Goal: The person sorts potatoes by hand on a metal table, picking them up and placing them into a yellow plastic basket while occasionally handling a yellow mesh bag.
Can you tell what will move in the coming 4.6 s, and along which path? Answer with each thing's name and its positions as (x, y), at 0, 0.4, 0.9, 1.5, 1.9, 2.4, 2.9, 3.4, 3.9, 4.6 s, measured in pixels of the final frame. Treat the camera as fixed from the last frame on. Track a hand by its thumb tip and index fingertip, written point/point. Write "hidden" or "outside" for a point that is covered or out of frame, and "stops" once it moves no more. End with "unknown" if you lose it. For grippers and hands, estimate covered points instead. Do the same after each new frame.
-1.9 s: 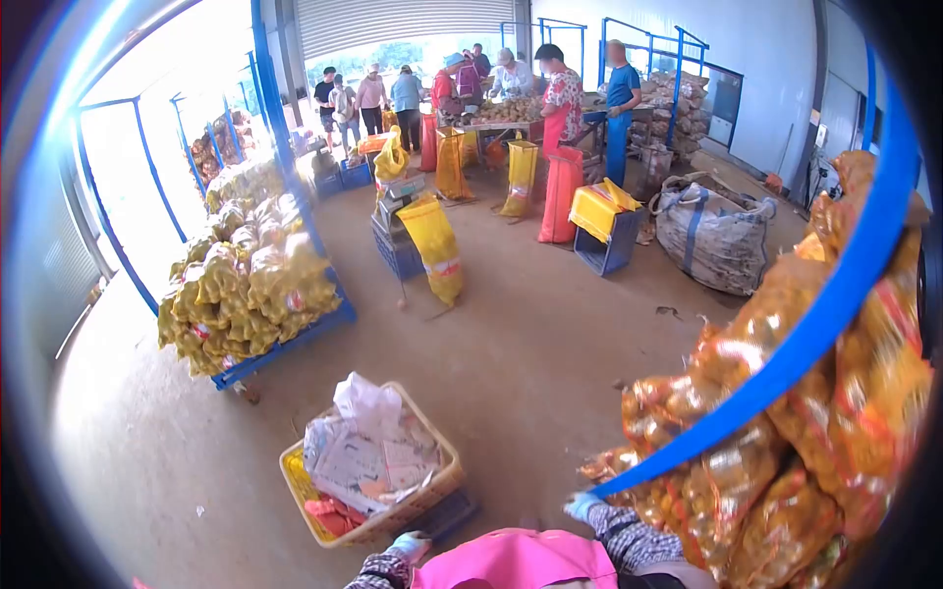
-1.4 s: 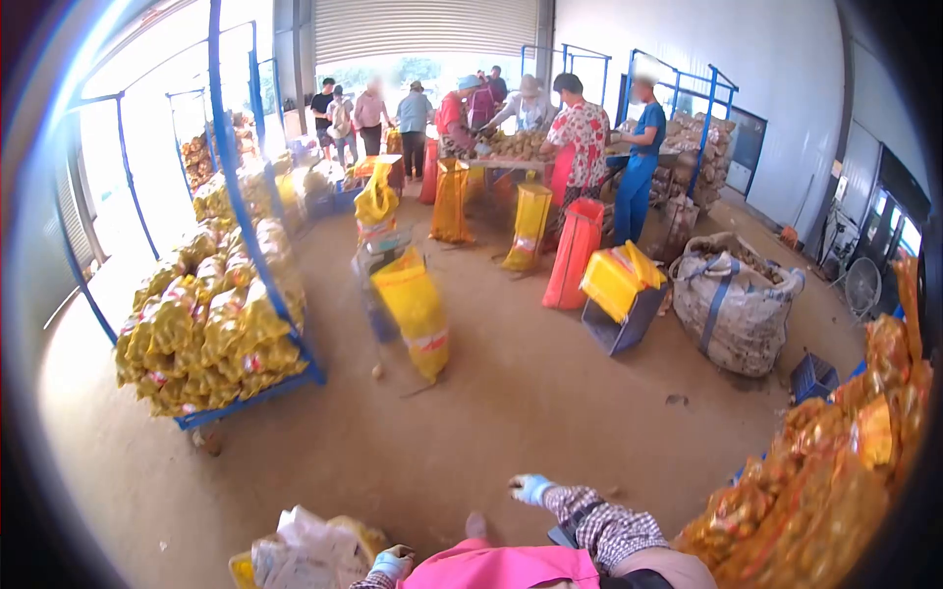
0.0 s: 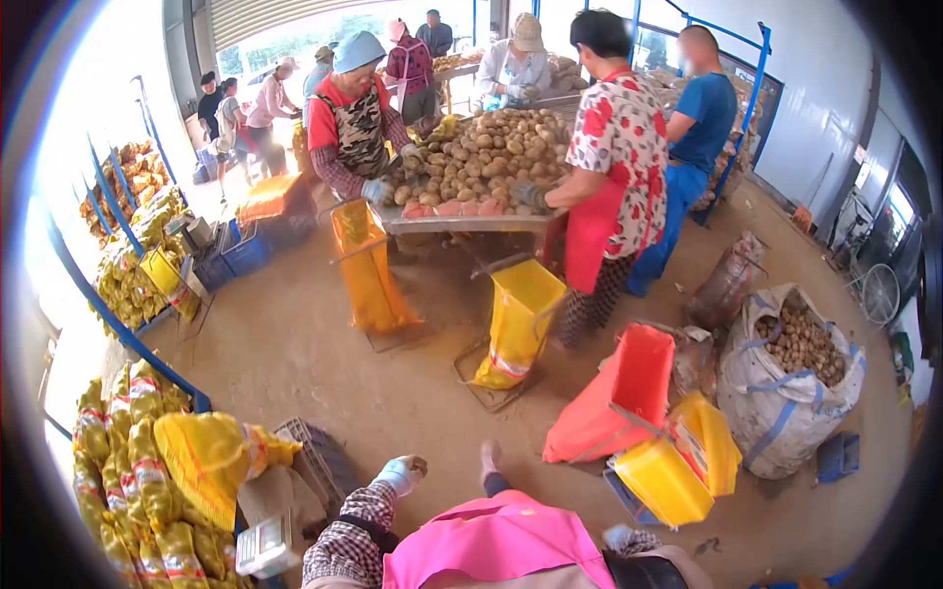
large round potato: hidden hidden hidden hidden hidden hidden hidden (424, 160) (434, 188) hidden
left hand: (420, 475)/(424, 472) (359, 440)/(357, 446) (357, 248)/(358, 244) (403, 210)/(407, 204) (408, 205)/(414, 202) (393, 206)/(393, 198) (367, 221)/(365, 213) (417, 166)/(416, 159) (430, 192)/(434, 192) (413, 205)/(419, 196)
right hand: (604, 544)/(606, 536) (497, 313)/(501, 312) (458, 208)/(469, 192) (414, 206)/(417, 199) (444, 172)/(455, 165) (426, 189)/(430, 183) (439, 188)/(443, 180) (434, 153)/(424, 161) (440, 181)/(439, 187) (445, 203)/(456, 191)

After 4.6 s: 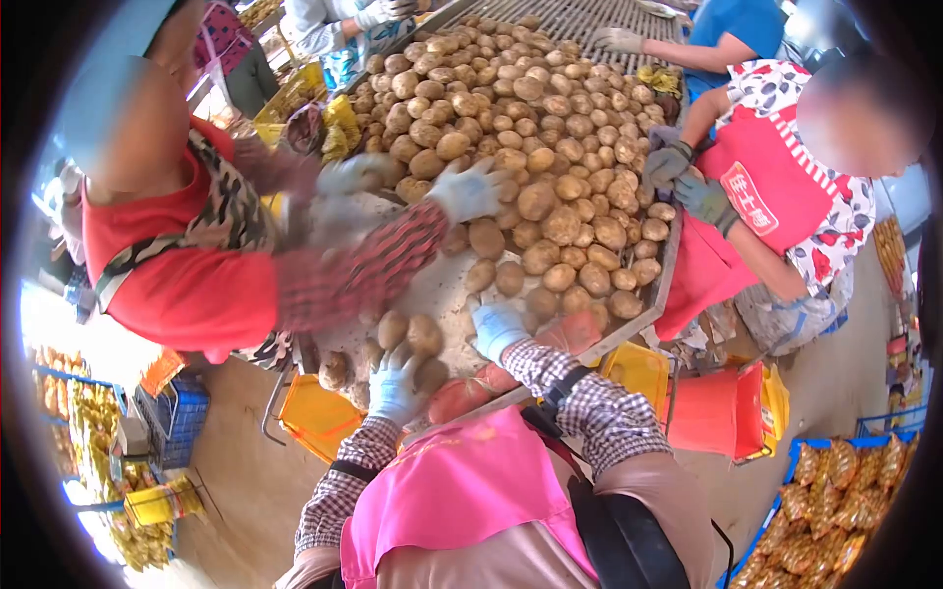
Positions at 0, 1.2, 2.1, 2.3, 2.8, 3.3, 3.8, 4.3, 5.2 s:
large pale potato: hidden (455, 390) (578, 375) (636, 384) hidden hidden hidden hidden hidden
left hand: (429, 386)/(422, 355) (424, 376)/(443, 372) (457, 405)/(466, 384) (421, 407)/(417, 389) (368, 393)/(354, 376) (344, 424)/(331, 417) (386, 394)/(382, 385) (415, 395)/(413, 385) (429, 368)/(428, 341)
right hand: (472, 337)/(474, 299) (467, 395)/(467, 373) (573, 373)/(571, 363) (636, 370)/(639, 364) (435, 373)/(420, 350) (426, 259)/(429, 243) (445, 252)/(441, 229) (509, 256)/(496, 249) (531, 323)/(528, 293)

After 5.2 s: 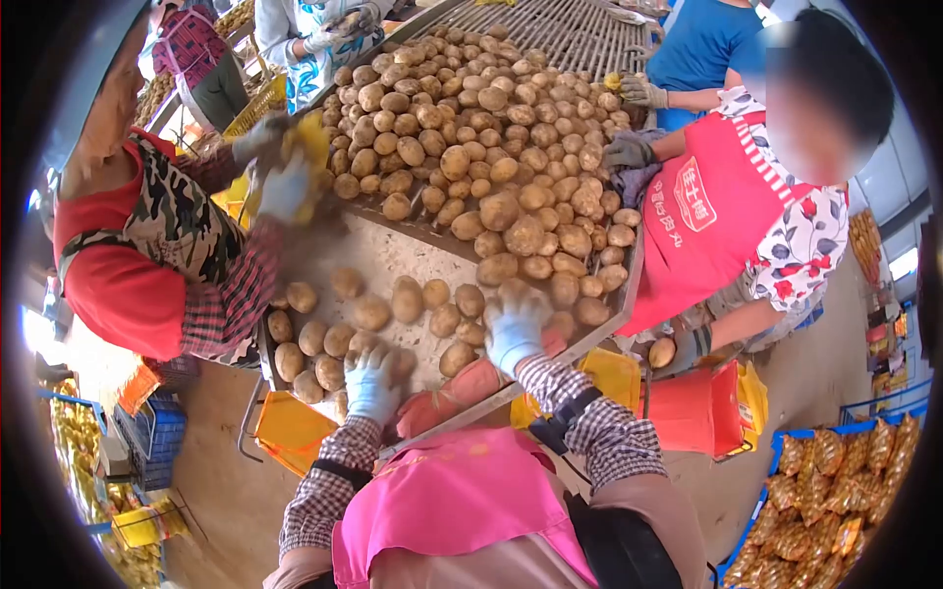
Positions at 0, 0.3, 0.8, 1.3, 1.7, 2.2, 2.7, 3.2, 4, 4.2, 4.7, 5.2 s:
large oval potato: hidden hidden hidden hidden hidden hidden hidden hidden (398, 351) (383, 363) (397, 407) (412, 401)
light brown potato: hidden (518, 317) (498, 304) (456, 341) hidden hidden hidden hidden hidden hidden hidden hidden
left hand: (397, 379)/(394, 352) (350, 397)/(350, 378) (333, 394)/(329, 382) (404, 394)/(402, 377) (392, 422)/(366, 381) (380, 427)/(361, 388) (379, 428)/(352, 393) (350, 438)/(317, 421) (317, 458)/(295, 450) (339, 429)/(320, 410) (406, 443)/(383, 381) (430, 423)/(396, 377)
right hand: (496, 331)/(492, 302) (412, 380)/(393, 360) (496, 308)/(493, 288) (456, 355)/(459, 324) (533, 316)/(546, 297) (549, 324)/(564, 312) (508, 316)/(516, 284) (454, 362)/(450, 318) (413, 362)/(392, 339) (394, 379)/(376, 341) (407, 428)/(396, 373) (412, 419)/(408, 373)

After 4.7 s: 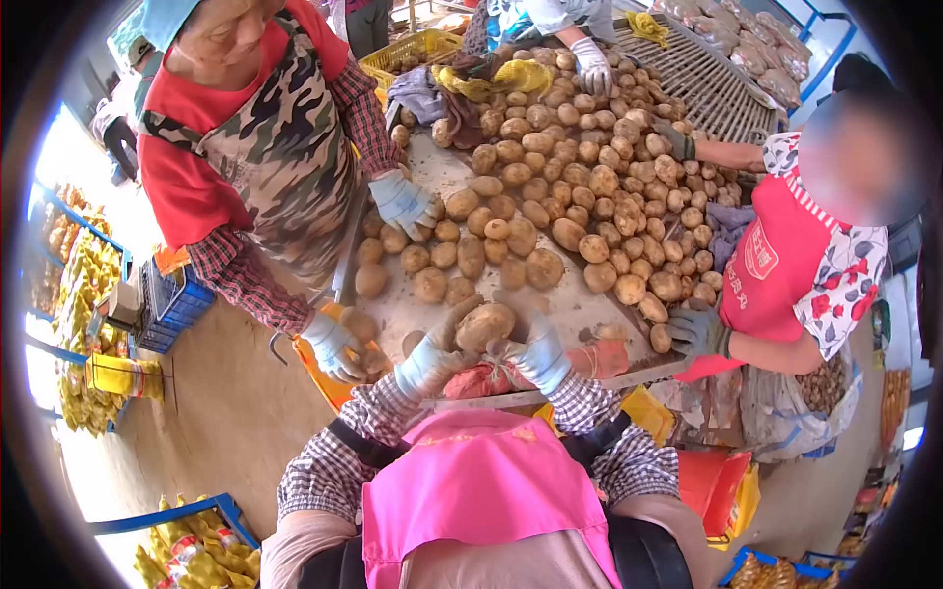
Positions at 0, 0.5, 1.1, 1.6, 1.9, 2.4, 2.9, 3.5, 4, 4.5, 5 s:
large oval potato: (485, 325) (498, 329) (481, 312) (421, 304) hidden hidden hidden hidden hidden hidden hidden
left hand: (483, 359)/(480, 300) (503, 358)/(491, 303) (494, 341)/(471, 290) (451, 356)/(445, 319) (458, 347)/(442, 306) (447, 326)/(440, 287) (445, 337)/(439, 296) (461, 324)/(458, 286) (490, 345)/(486, 303) (394, 362)/(385, 327) (430, 289)/(421, 254)
right hand: (487, 348)/(495, 298) (494, 342)/(505, 302) (507, 287)/(489, 283) (546, 304)/(560, 265) (528, 314)/(535, 295) (473, 305)/(464, 288) (509, 272)/(509, 254) (560, 365)/(552, 370) (708, 368)/(712, 362) (472, 323)/(466, 288) (451, 215)/(448, 189)

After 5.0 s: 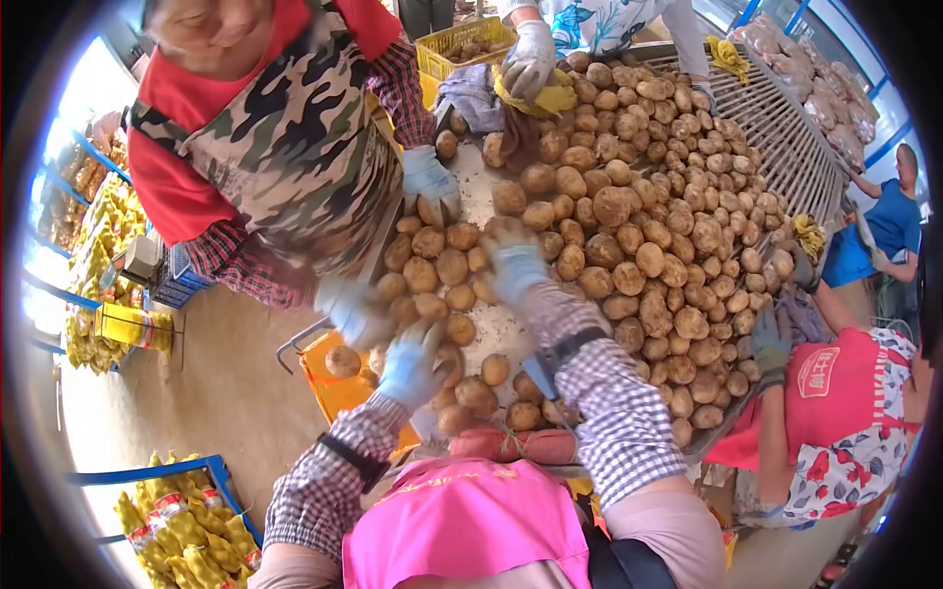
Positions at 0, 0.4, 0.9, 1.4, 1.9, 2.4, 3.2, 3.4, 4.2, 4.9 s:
left hand: (446, 366)/(440, 324) (457, 395)/(451, 349) (382, 410)/(371, 386) (416, 410)/(412, 364) (407, 400)/(403, 378) (462, 422)/(468, 385) (417, 411)/(403, 383) (410, 415)/(401, 387) (479, 415)/(474, 373) (461, 397)/(440, 357)
right hand: (486, 272)/(488, 235) (480, 342)/(477, 306) (449, 376)/(443, 336) (516, 424)/(530, 380) (565, 398)/(590, 361) (515, 325)/(521, 311) (494, 336)/(494, 310) (513, 337)/(514, 310) (649, 252)/(668, 234) (570, 166)/(572, 157)

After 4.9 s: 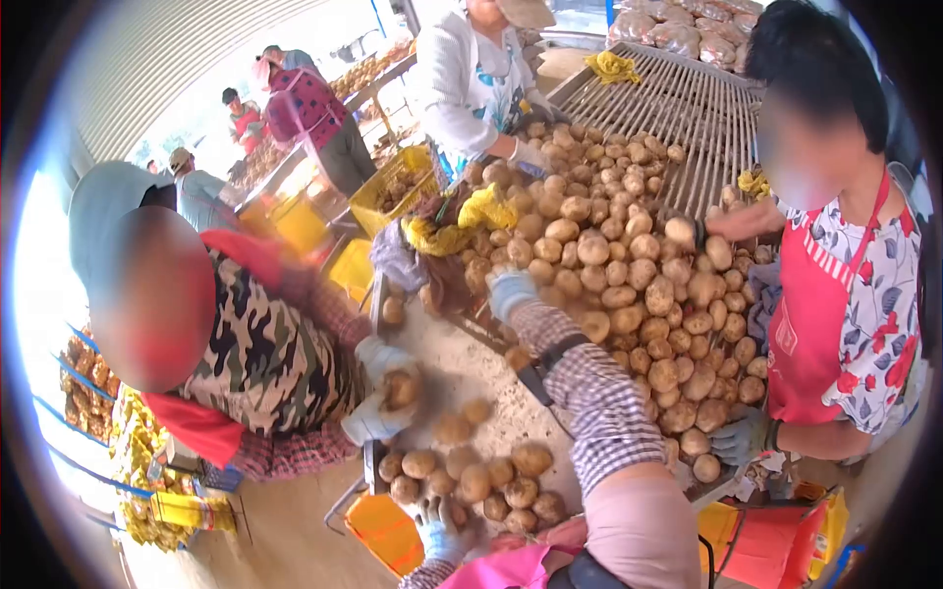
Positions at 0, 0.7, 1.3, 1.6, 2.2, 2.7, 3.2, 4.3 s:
left hand: (476, 522)/(445, 498) (421, 448)/(410, 420) (456, 487)/(446, 460) (479, 536)/(465, 518) (419, 547)/(396, 530) (405, 530)/(398, 521) (408, 547)/(386, 538) (403, 478)/(385, 464)
right hand: (490, 294)/(490, 283) (493, 327)/(500, 314) (672, 570)/(670, 567) (820, 526)/(828, 511) (497, 496)/(484, 464) (490, 395)/(495, 362) (470, 532)/(455, 505) (523, 557)/(523, 539)

